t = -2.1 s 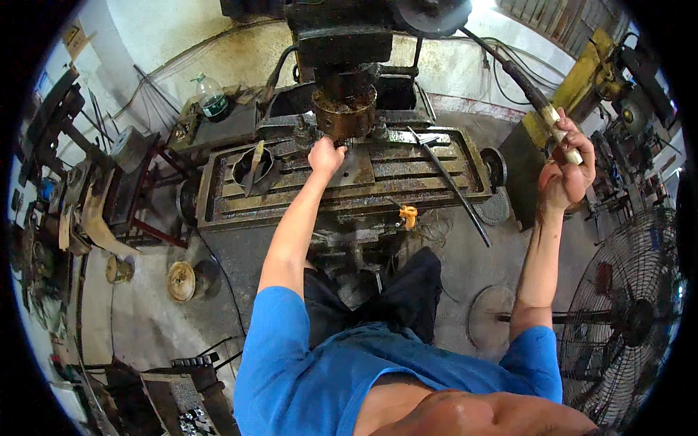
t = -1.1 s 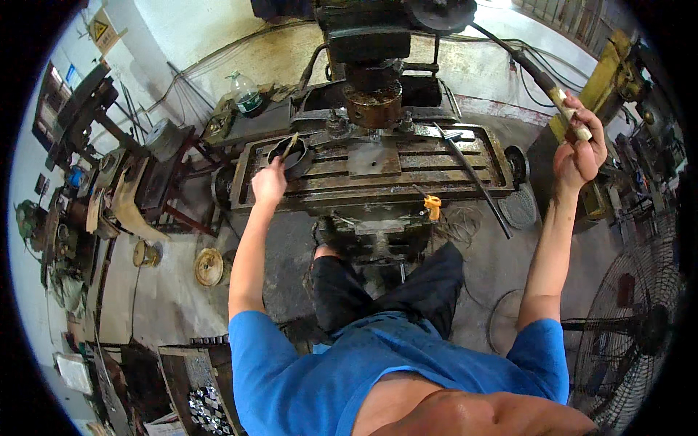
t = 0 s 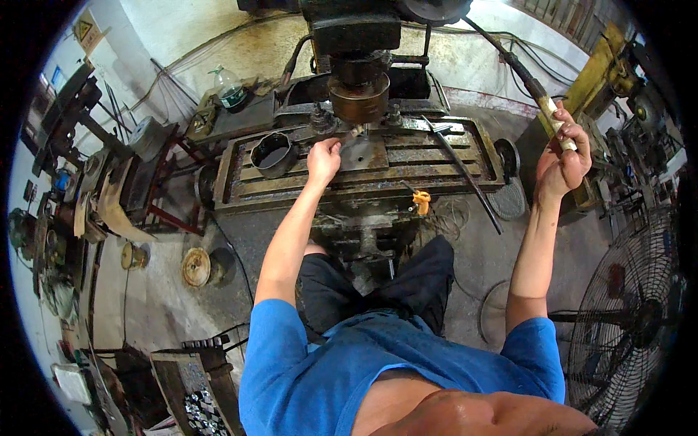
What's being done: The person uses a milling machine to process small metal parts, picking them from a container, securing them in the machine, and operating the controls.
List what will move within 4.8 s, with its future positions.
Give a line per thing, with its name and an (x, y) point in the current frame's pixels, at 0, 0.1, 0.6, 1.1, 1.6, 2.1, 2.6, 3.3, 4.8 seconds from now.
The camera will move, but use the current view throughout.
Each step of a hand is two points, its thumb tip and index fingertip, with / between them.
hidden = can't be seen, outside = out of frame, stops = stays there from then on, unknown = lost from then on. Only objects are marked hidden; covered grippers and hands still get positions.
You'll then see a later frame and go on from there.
feed lever with cream handle: (529, 83) (527, 83) (521, 88) (524, 88) (539, 79) (549, 39) (556, 2) stops
small oil brush: (348, 137) (348, 139) (353, 148) (354, 144) (355, 140) (359, 134) (329, 140) (277, 149) (277, 148)
yellow air blow gun: (421, 202) (421, 202) (421, 202) (421, 202) (421, 202) (421, 202) (421, 202) (422, 202) (423, 144)
left hand: (338, 144)/(337, 140) (338, 148)/(337, 145) (336, 157)/(339, 153) (340, 153)/(342, 154) (340, 149)/(342, 151) (345, 142)/(345, 141) (309, 154)/(308, 150) (260, 169)/(255, 161) (191, 385)/(185, 381)
right hand: (564, 151)/(564, 127) (562, 151)/(562, 129) (552, 159)/(549, 140) (553, 157)/(552, 137) (569, 146)/(566, 119) (608, 80)/(598, 52) (608, 106)/(616, 82) (419, 217)/(419, 212) (443, 157)/(445, 154)

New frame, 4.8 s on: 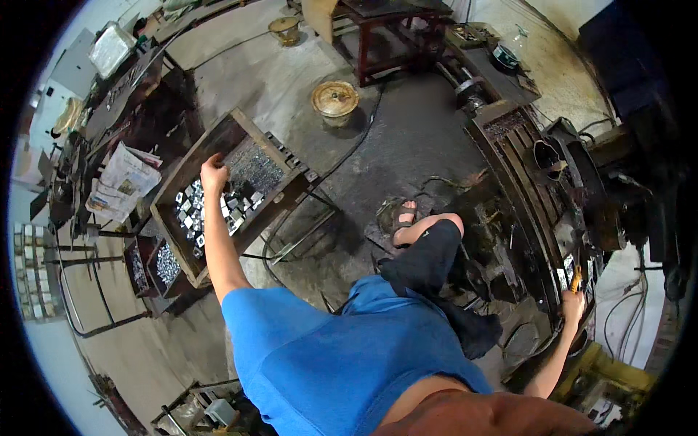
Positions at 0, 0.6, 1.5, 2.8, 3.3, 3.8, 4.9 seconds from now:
yellow air blow gun: (576, 280) (566, 280) (472, 226) (539, 301) (545, 306) stops
small square metal part: hidden hidden (435, 150) (564, 227) (568, 220) stops
left hand: (223, 167)/(220, 157) (221, 178)/(218, 174) (423, 154)/(437, 137) (559, 231)/(563, 226) (564, 223)/(566, 212) stops
right hand: (567, 297)/(568, 297) (556, 295)/(560, 300) (476, 257)/(479, 249) (533, 308)/(537, 303) (593, 355)/(604, 343) unknown

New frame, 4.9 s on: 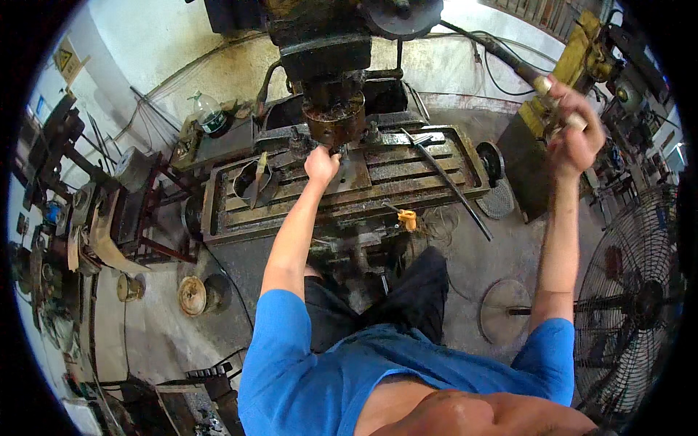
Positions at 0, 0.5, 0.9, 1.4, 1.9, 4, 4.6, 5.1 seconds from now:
feed lever with cream handle: (519, 66) (514, 71) (514, 72) (506, 80) (499, 87) hidden hidden outside
yellow air blow gun: (407, 218) (407, 218) (407, 218) (407, 218) (407, 218) (407, 218) (419, 208) (335, 286)
small square metal part: hidden hidden hidden hidden hidden (151, 376) (162, 286) (200, 294)
left hand: (338, 155)/(329, 154) (339, 155)/(330, 152) (339, 155)/(329, 155) (321, 171)/(316, 159) (195, 281)/(193, 274) (149, 379)/(150, 377) (160, 296)/(160, 291) (192, 288)/(204, 289)
right hand: (572, 125)/(563, 101) (566, 132)/(559, 108) (562, 137)/(554, 116) (553, 151)/(548, 126) (542, 159)/(537, 136) unknown

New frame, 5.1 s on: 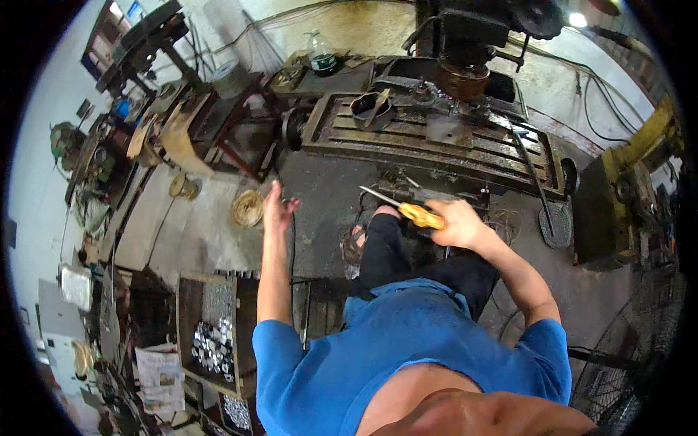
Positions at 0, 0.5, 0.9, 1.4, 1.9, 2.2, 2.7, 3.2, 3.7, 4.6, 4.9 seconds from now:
feed lever with cream handle: (617, 38) (617, 38) (617, 38) (617, 38) (617, 38) (617, 38) (617, 38) (617, 38) (605, 81) (597, 89) (598, 87)
yellow air blow gun: (420, 216) (385, 219) (466, 134) (467, 199) (496, 175) (489, 188) stops
small square metal part: (280, 189) (313, 209) (312, 201) (401, 163) (447, 124) (449, 118) (452, 114) (444, 113) (445, 114) hidden hidden
left hand: (272, 182)/(282, 189) (305, 202)/(308, 206) (301, 197)/(304, 200) (401, 153)/(396, 158) (447, 131)/(443, 124) (446, 125)/(447, 118) (449, 123)/(450, 115) (447, 120)/(440, 113) (448, 119)/(435, 117) (421, 115)/(418, 102) (366, 120)/(362, 105)
right hand: (438, 232)/(431, 207) (413, 236)/(419, 226) (472, 153)/(477, 151) (489, 220)/(490, 216) (498, 189)/(491, 179) (496, 202)/(498, 194) (539, 192)/(536, 179) (637, 99)/(636, 79) (646, 143)/(639, 129) (626, 160)/(627, 143) (628, 153)/(628, 136)

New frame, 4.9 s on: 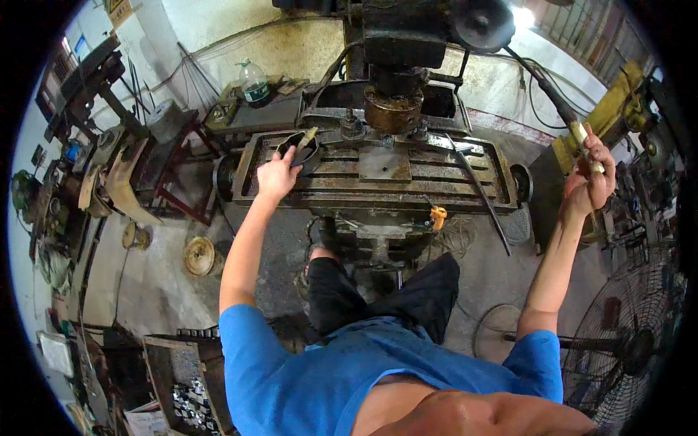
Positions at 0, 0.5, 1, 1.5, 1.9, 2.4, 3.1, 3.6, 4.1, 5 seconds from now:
feed lever with cream handle: (558, 102) (562, 103) (559, 110) (551, 118) (547, 121) (546, 120) (572, 114) hidden hidden (587, 34)
small oil brush: (301, 145) (316, 151) (364, 140) (384, 154) (380, 158) (383, 156) (382, 146) (378, 142) (337, 144) (298, 148)
yellow air blow gun: (437, 216) (437, 216) (437, 216) (437, 216) (437, 216) (437, 216) (437, 216) (437, 216) (437, 216) (470, 203)
left hand: (296, 164)/(291, 147) (300, 163)/(300, 159) (364, 144)/(363, 144) (367, 157)/(368, 154) (363, 164)/(366, 163) (366, 162)/(365, 162) (364, 155)/(363, 154) (363, 150)/(362, 150) (320, 157)/(319, 154) (214, 214)/(210, 212)
right hand: (593, 173)/(593, 154) (592, 169)/(595, 148) (587, 176)/(590, 157) (574, 184)/(576, 169) (565, 189)/(567, 175) (567, 189)/(567, 174) (598, 147)/(593, 144) unknown

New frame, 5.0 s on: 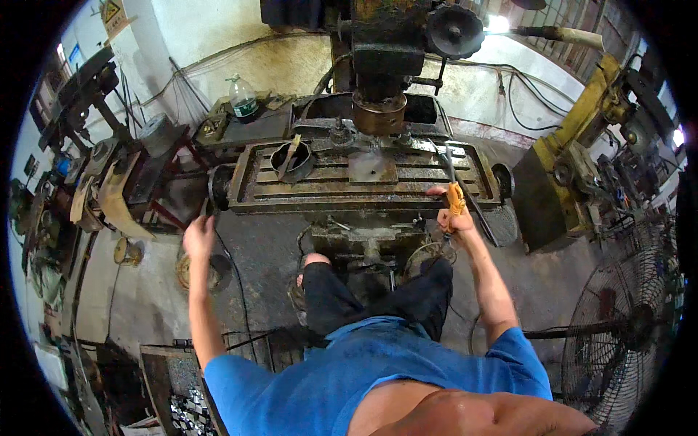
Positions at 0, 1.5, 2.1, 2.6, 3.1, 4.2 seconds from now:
yellow air blow gun: (455, 198) (387, 192) (344, 256) (317, 261) (376, 222) (419, 216)
small square metal part: hidden hidden (167, 357) (248, 243) (301, 214) (371, 156)
left hand: (210, 219)/(206, 218) (202, 387)/(197, 389) (167, 357)/(168, 358) (236, 240)/(239, 241) (299, 218)/(293, 217) (369, 158)/(371, 152)
right hand: (442, 222)/(431, 202) (396, 215)/(402, 207) (357, 274)/(356, 262) (343, 281)/(345, 270) (396, 250)/(399, 240) (427, 226)/(428, 215)

